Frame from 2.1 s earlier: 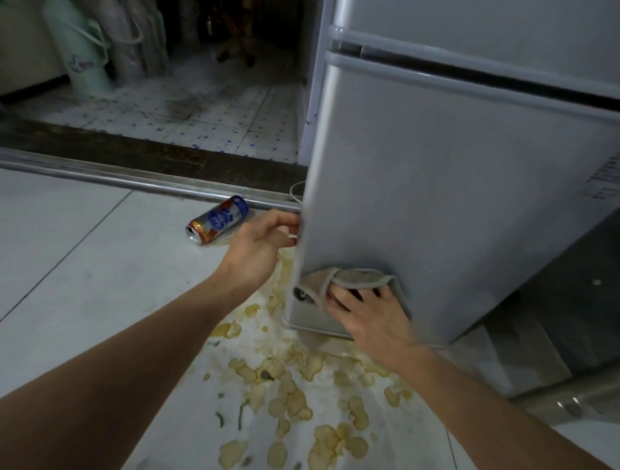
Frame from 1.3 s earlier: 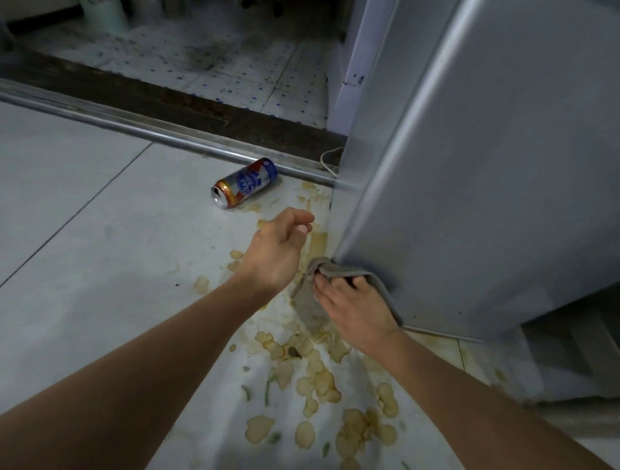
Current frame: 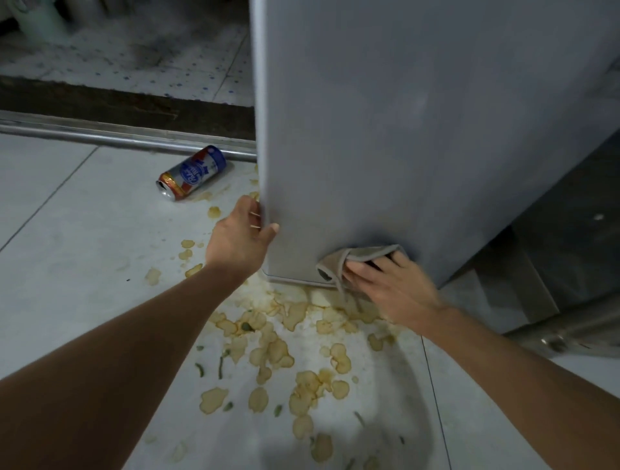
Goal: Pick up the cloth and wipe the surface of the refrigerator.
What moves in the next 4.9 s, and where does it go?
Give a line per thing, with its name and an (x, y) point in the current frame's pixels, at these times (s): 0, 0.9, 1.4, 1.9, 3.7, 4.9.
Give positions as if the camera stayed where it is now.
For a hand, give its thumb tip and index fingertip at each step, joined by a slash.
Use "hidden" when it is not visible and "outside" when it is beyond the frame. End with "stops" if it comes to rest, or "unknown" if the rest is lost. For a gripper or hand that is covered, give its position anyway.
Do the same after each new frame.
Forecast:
gray-brown cloth: (356, 266) (442, 261) (461, 264) (368, 279) (272, 278) (400, 296)
left hand: (276, 218)/(263, 211) (276, 220)/(263, 214) (271, 233)/(262, 226) (272, 234)/(263, 227) (247, 246)/(267, 226) (277, 241)/(262, 227)
right hand: (377, 281)/(347, 263) (435, 292)/(435, 269) (444, 281)/(468, 263) (356, 283)/(388, 276) (277, 273)/(283, 275) (417, 296)/(427, 297)

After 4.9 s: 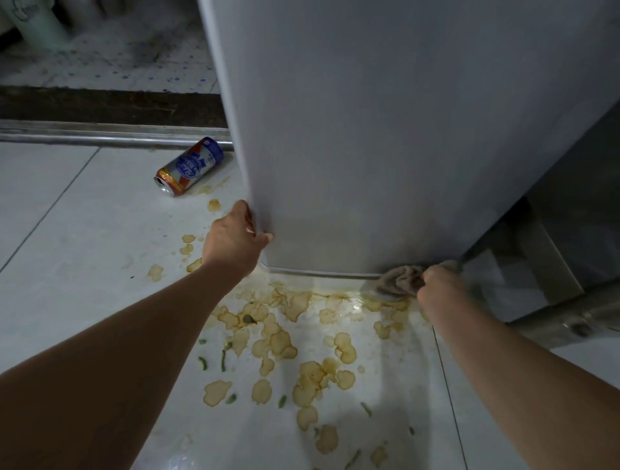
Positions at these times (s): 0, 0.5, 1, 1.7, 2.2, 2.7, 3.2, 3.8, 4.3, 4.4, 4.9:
gray-brown cloth: (407, 281) (410, 280) (431, 281) (458, 247) (550, 128) outside outside outside hidden hidden hidden
left hand: (270, 230)/(254, 217) (271, 226)/(249, 214) (394, 237)/(421, 223) (422, 224)/(477, 190) outside outside unknown
right hand: (425, 281)/(437, 281) (438, 270)/(448, 270) (451, 268)/(463, 251) (491, 233)/(494, 212) outside outside outside unknown

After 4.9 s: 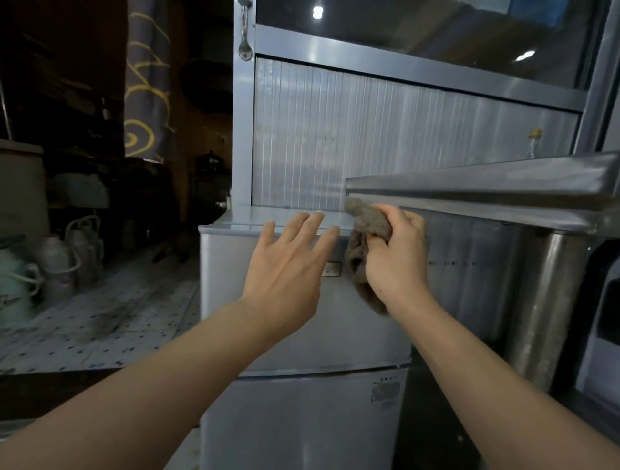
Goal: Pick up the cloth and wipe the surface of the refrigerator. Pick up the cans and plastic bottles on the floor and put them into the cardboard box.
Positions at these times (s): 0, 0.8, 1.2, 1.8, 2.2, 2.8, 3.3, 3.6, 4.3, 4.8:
gray-brown cloth: (364, 250) (305, 192) (284, 207) (303, 214) stops
tall blue and silver beer can: (131, 461) (131, 461) (131, 461) (131, 461) (131, 461) (131, 461) (131, 461) (131, 461) (138, 454) outside
left hand: (320, 271)/(336, 217) (240, 149)/(234, 126) (224, 126)/(224, 115) outside unknown
right hand: (374, 230)/(365, 203) (307, 146)/(296, 134) (268, 164)/(276, 165) outside/(226, 35) outside outside outside/(21, 214) (21, 263)/(83, 272) outside outside

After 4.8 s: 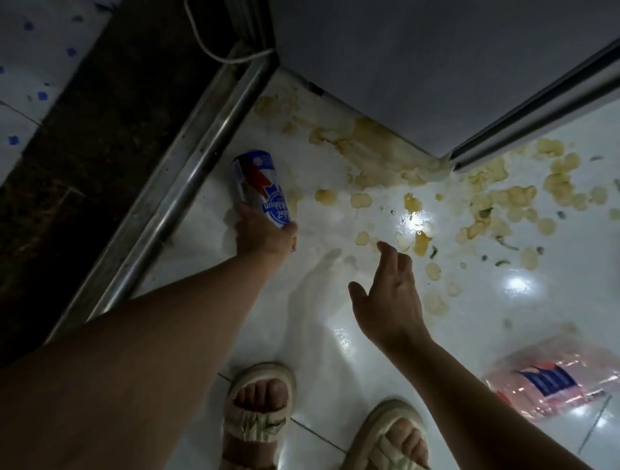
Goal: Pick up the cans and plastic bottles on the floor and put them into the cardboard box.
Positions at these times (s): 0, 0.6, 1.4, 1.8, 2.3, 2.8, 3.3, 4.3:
tall blue and silver beer can: (264, 194) (402, 288) (530, 341) (499, 318) outside hidden hidden hidden
pink plastic bottle: (552, 380) (552, 380) (552, 380) (562, 388) outside hidden hidden hidden
left hand: (294, 223)/(247, 205) (456, 380)/(393, 286) (586, 424)/(558, 348) (529, 379)/(517, 324) outside unknown
right hand: (353, 278)/(381, 236) (574, 469)/outside (592, 426)/outside (545, 377)/(563, 399) outside unknown

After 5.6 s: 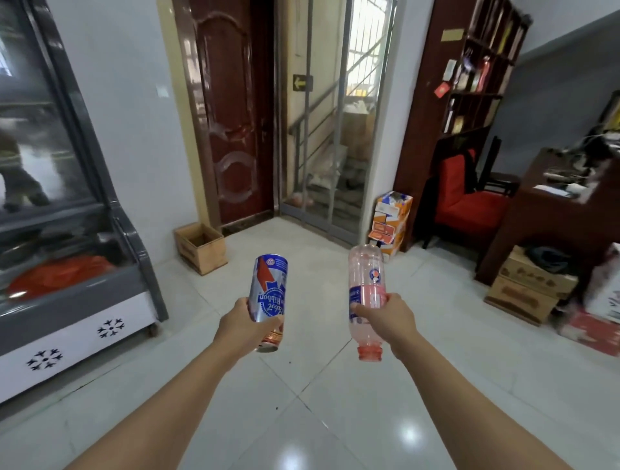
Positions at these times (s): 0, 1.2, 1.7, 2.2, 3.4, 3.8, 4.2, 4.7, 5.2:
tall blue and silver beer can: (268, 300) (322, 183) (315, 162) (294, 157) (225, 164) (211, 178) (203, 190) (202, 217) (206, 247)
pink plastic bottle: (366, 301) (359, 175) (342, 158) (312, 151) (228, 154) (209, 169) (198, 184) (198, 213) (200, 243)
left hand: (281, 314)/(256, 299) (330, 184)/(316, 185) (322, 162)/(310, 164) (300, 156)/(290, 160) (229, 161)/(224, 168) (213, 174)/(211, 182) (205, 186)/(205, 194) (202, 213)/(205, 220) (206, 243)/(209, 250)
right hand: (350, 303)/(373, 298) (353, 176)/(359, 176) (338, 158)/(344, 158) (310, 151)/(311, 151) (228, 155)/(225, 156) (211, 170)/(207, 171) (201, 184)/(196, 187) (200, 213)/(197, 216) (203, 242)/(198, 245)

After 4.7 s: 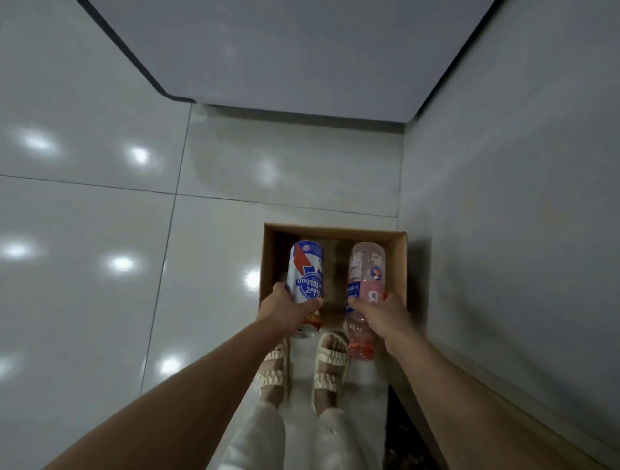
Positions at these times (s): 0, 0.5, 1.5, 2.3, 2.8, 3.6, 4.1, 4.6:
tall blue and silver beer can: (306, 285) (317, 276) (314, 279) (314, 279) hidden hidden hidden hidden
pink plastic bottle: (364, 298) (348, 279) (336, 278) (336, 278) hidden hidden hidden hidden
left hand: (322, 296)/(295, 289) (326, 283)/(306, 276) (312, 279)/(292, 264) outside unknown
right hand: (345, 300)/(367, 295) (336, 281)/(356, 274) (339, 271)/(359, 264) (235, 215)/(333, 159) unknown

